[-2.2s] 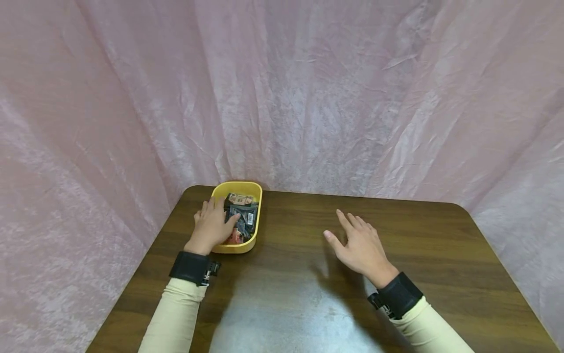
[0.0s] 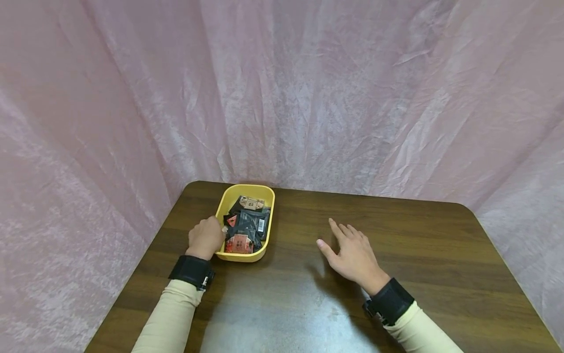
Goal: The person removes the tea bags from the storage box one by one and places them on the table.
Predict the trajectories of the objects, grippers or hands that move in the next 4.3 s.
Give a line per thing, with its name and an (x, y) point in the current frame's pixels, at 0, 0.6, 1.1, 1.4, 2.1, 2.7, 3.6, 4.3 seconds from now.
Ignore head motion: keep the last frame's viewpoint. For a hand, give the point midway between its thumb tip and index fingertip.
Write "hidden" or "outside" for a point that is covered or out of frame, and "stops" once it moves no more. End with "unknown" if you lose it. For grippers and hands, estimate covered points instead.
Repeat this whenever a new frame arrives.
red and black tea bag: (240, 241) (240, 241) (240, 241) (240, 241) (240, 241) (234, 243) (236, 243) (258, 206)

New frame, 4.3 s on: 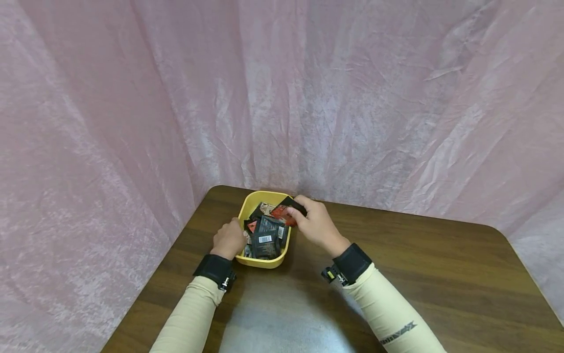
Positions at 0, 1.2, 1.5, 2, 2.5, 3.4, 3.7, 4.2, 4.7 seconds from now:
red and black tea bag: (288, 211) (322, 229) (321, 225) (322, 222) (323, 220) stops
right hand: (285, 210) (318, 234) (316, 230) (317, 226) (317, 225) (316, 222) (318, 221) (315, 213) (295, 207)

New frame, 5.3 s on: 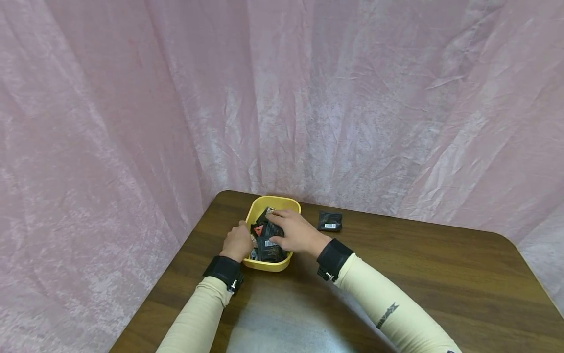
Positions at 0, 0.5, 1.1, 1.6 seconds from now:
right hand: (266, 227) (259, 243) (264, 245) (265, 245)

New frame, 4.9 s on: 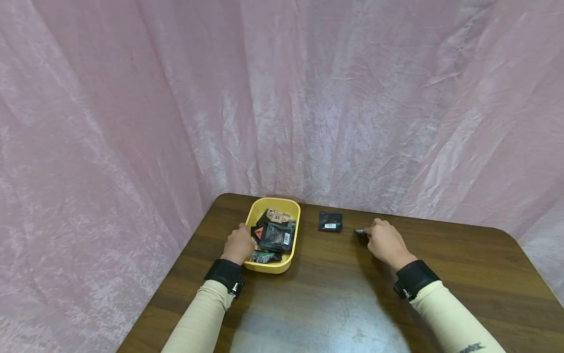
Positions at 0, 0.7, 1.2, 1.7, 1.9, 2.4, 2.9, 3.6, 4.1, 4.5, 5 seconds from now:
right hand: (365, 233) (364, 238) (359, 230) (359, 230) (359, 230) (358, 231) (336, 221) (281, 222) (271, 231) stops

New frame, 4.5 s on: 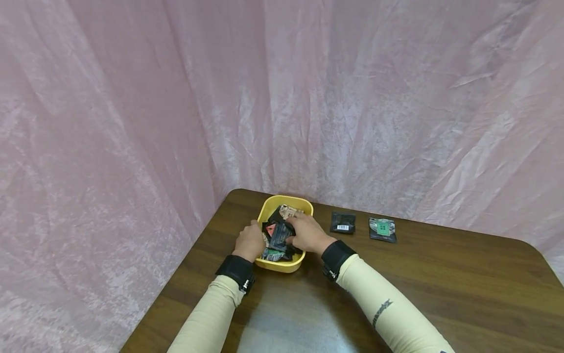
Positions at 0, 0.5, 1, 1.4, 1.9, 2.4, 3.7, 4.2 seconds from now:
white and black tea bag: (281, 235) (282, 235) (284, 233) (287, 230) (312, 209) (374, 208) (414, 234) (416, 233)
right hand: (283, 230) (284, 232) (285, 231) (286, 228) (313, 207) (373, 205) (407, 238) (409, 235)

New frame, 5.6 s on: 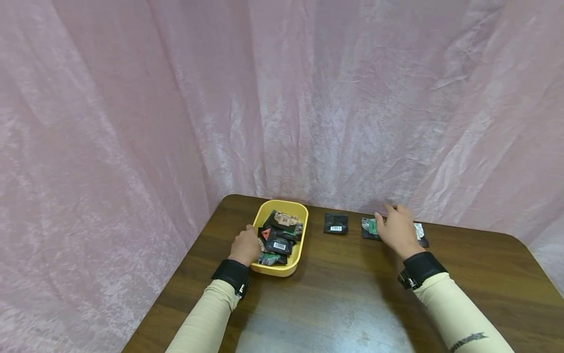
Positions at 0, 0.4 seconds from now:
right hand: (378, 209) (333, 202)

